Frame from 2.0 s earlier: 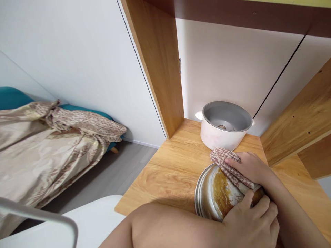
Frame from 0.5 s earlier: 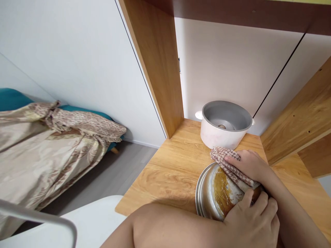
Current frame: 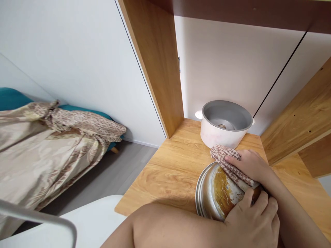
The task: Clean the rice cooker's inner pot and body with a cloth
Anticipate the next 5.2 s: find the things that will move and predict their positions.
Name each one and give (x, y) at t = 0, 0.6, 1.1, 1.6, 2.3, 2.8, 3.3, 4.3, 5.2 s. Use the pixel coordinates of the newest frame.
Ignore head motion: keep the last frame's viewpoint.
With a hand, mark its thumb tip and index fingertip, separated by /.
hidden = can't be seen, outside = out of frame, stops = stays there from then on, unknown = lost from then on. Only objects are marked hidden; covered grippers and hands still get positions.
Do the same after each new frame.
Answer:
left hand: (277, 220)/(273, 208) (277, 232)/(276, 223) (275, 229)/(270, 223) (278, 228)/(272, 220) (278, 228)/(273, 221) (278, 229)/(273, 221) (277, 226)/(272, 219) (279, 226)/(274, 218) (278, 226)/(273, 213)
right hand: (226, 155)/(234, 164) (225, 156)/(232, 164) (225, 158)/(228, 166) (225, 158)/(229, 166) (225, 158)/(230, 166) (225, 157)/(232, 166) (225, 156)/(233, 164) stops

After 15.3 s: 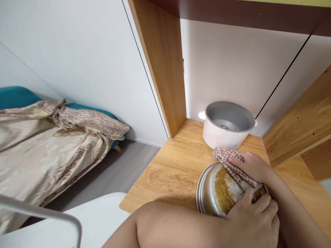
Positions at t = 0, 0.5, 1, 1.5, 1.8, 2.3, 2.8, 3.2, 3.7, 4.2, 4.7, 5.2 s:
left hand: (279, 220)/(273, 212) (279, 219)/(272, 213) (278, 219)/(272, 211) (277, 219)/(271, 209) (278, 221)/(277, 209) (273, 224)/(272, 216) (276, 224)/(273, 216) (276, 227)/(272, 217) (276, 225)/(273, 216) (276, 226)/(273, 216) (275, 226)/(273, 216) (276, 222)/(273, 213)
right hand: (228, 156)/(235, 165) (228, 156)/(233, 164) (228, 156)/(232, 165) (228, 156)/(235, 165) (228, 156)/(235, 165) (228, 156)/(229, 162) (228, 157)/(233, 165) (228, 157)/(233, 165) (228, 159)/(228, 161) (228, 156)/(231, 164) stops

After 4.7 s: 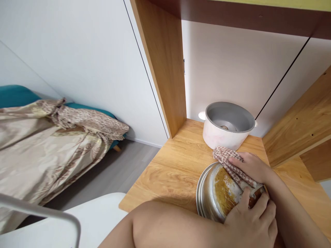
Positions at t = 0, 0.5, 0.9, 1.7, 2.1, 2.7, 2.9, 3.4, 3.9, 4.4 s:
left hand: (275, 227)/(273, 217) (276, 223)/(273, 213) (275, 225)/(273, 214) (277, 222)/(272, 212) (276, 222)/(272, 212) (276, 220)/(273, 211) (277, 221)/(273, 212) (276, 221)/(273, 210) (275, 220)/(274, 208) (276, 222)/(277, 206)

